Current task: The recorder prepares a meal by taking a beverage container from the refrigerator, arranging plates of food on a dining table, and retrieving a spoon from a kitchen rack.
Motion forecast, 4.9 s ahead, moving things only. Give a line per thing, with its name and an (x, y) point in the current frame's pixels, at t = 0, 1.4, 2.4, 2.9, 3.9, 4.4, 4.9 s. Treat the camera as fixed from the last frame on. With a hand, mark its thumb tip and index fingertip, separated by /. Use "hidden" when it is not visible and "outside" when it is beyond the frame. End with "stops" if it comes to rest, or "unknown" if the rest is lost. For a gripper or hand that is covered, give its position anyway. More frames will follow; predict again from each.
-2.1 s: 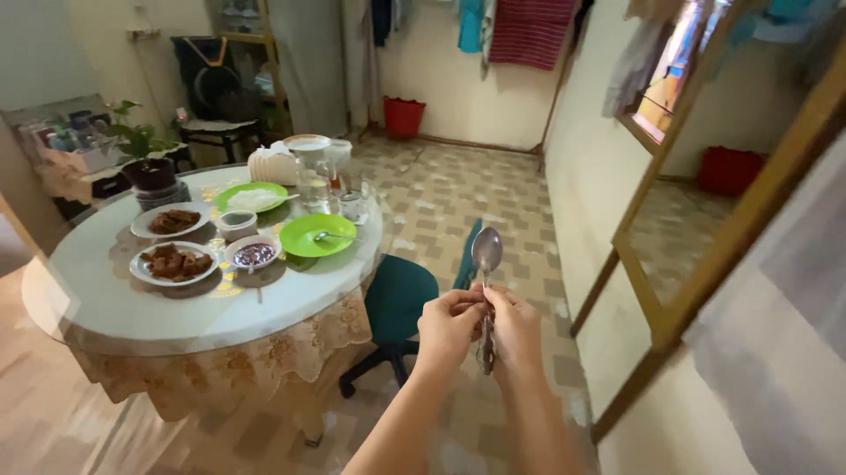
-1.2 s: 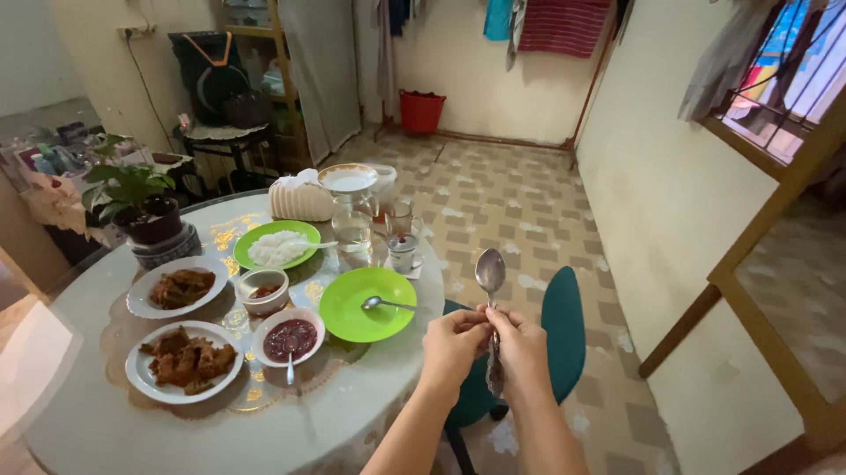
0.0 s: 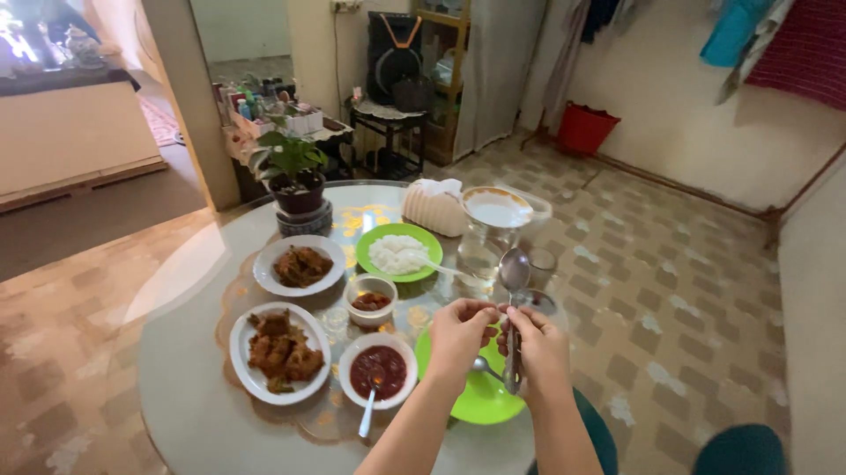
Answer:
metal spoon: (512, 303) (384, 266) (315, 253) (327, 268) (304, 252) (307, 258) (307, 258)
left hand: (491, 310)/(493, 309) (346, 247)/(354, 249) (254, 246)/(263, 250) (253, 245)/(262, 250) (263, 246)/(273, 248) (258, 263)/(271, 268) (262, 273)/(268, 245)
right hand: (514, 310)/(506, 309) (384, 275)/(382, 271) (323, 259)/(323, 257) (329, 272)/(328, 265) (315, 265)/(319, 259) (319, 290)/(327, 288) (371, 354)/(414, 360)

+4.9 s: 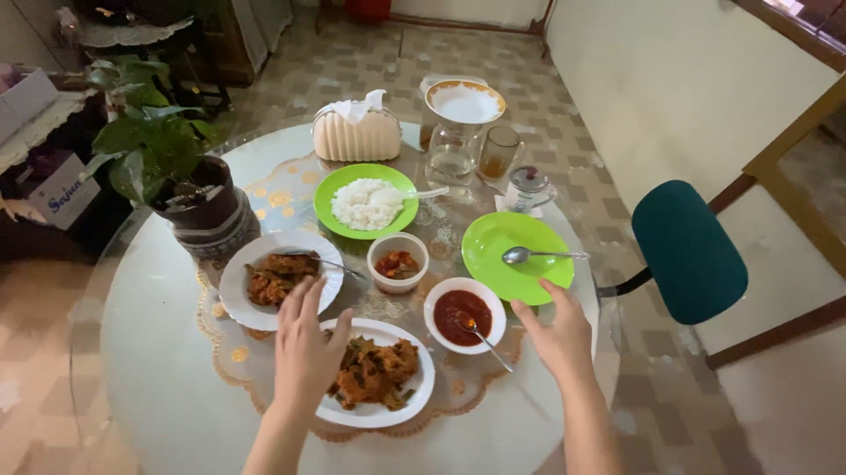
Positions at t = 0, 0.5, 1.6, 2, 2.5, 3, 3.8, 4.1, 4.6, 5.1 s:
left hand: (347, 312)/(320, 279) (325, 361)/(281, 321) (322, 240)/(285, 198) (353, 200)/(318, 162) (371, 188)/(342, 154) (354, 210)/(322, 175) (331, 306)/(296, 262) (311, 343)/(271, 291) (301, 386)/(259, 339) (401, 376)/(362, 323)
right hand: (517, 305)/(544, 285) (530, 350)/(578, 314) (513, 252)/(553, 215) (507, 211)/(543, 175) (500, 207)/(530, 171) (511, 227)/(542, 189) (490, 310)/(533, 272) (465, 347)/(512, 303) (464, 396)/(503, 350) (552, 394)/(588, 350)

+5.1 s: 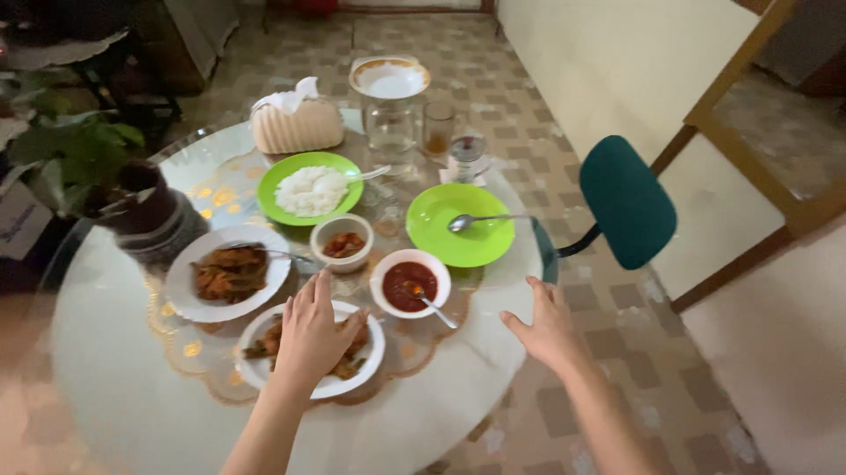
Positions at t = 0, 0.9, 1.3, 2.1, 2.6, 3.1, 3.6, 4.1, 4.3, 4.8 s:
teal swivel chair: (627, 202) (627, 202) (627, 202) (627, 202) (627, 202) (658, 188) (680, 177) (760, 148) (787, 112) (787, 112)
left hand: (364, 312)/(324, 270) (601, 276)/(570, 231) (637, 223)/(610, 184) (607, 174)/(576, 152) (625, 176)/(593, 165) (622, 200)/(591, 191) (620, 200)/(589, 192) (630, 195)/(598, 185) (637, 194)/(606, 185) (603, 183)/(574, 172)
right hand: (503, 316)/(532, 275) (675, 279)/(698, 235) (693, 229)/(711, 189) (645, 167)/(638, 136) (642, 164)/(624, 139) (626, 182)/(614, 183) (637, 179)/(620, 173) (704, 163)/(693, 156) (686, 156)/(688, 145) (612, 146)/(604, 137)

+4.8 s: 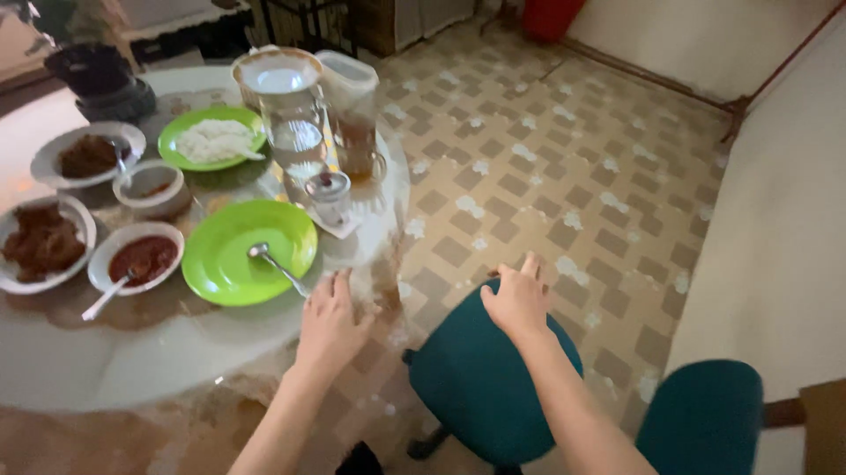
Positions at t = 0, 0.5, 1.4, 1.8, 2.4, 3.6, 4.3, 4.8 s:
white saucer with gold rim: (278, 71) (278, 71) (278, 71) (278, 71) (278, 71) (278, 71) (278, 71) (292, 82)
left hand: (375, 309)/(342, 267) (343, 228)/(315, 186) (288, 190)/(253, 155) (293, 172)/(258, 143) (326, 167)/(286, 150) (318, 189)/(274, 174) (317, 133)/(285, 124) (268, 109)/(258, 117)
right hand: (487, 290)/(493, 274) (401, 201)/(408, 188) (362, 158)/(364, 145) (359, 138)/(363, 130) (383, 139)/(382, 135) (386, 142)/(386, 140) (366, 76)/(368, 82) (327, 72)/(327, 70)

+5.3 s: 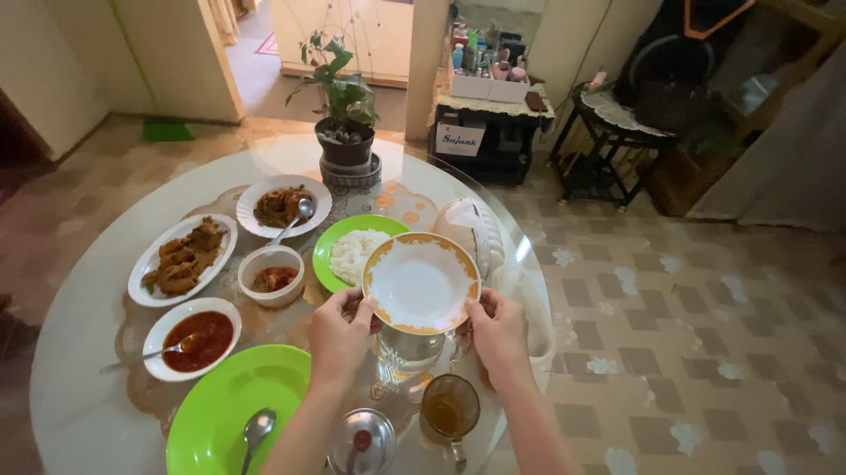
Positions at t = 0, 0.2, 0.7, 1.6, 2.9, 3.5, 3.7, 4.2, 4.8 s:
white saucer with gold rim: (420, 282) (424, 270) (511, 243) (480, 243) (482, 218) (426, 197) (418, 199) (415, 212) (417, 214)
left hand: (371, 297)/(371, 296) (370, 283)/(372, 281) (406, 278)/(407, 274) (425, 258)/(423, 260) (428, 229)/(425, 228) (394, 219)/(390, 219) (385, 218)/(384, 219) (388, 229)/(386, 218) (392, 221)/(387, 220)
right hand: (470, 299)/(464, 293) (474, 290)/(468, 286) (553, 268)/(548, 264) (519, 256)/(512, 251) (513, 233)/(507, 230) (458, 202)/(455, 202) (449, 203)/(447, 200) (442, 214)/(441, 213) (443, 225)/(445, 227)

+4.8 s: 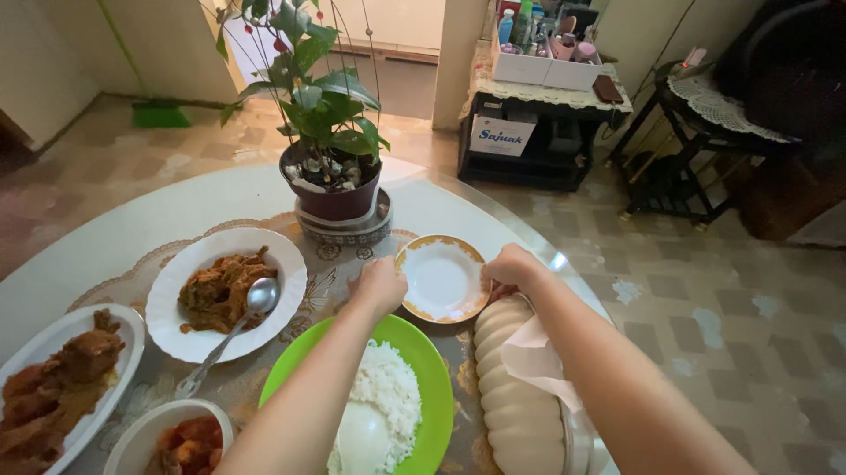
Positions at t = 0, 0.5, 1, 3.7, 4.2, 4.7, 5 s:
white saucer with gold rim: (442, 278) (435, 298) stops
left hand: (400, 275)/(394, 270) (406, 299)/(391, 268) (410, 392)/(398, 362) unknown
right hand: (484, 282)/(487, 284) (487, 265)/(496, 249) (514, 349)/(514, 323) outside outside outside outside

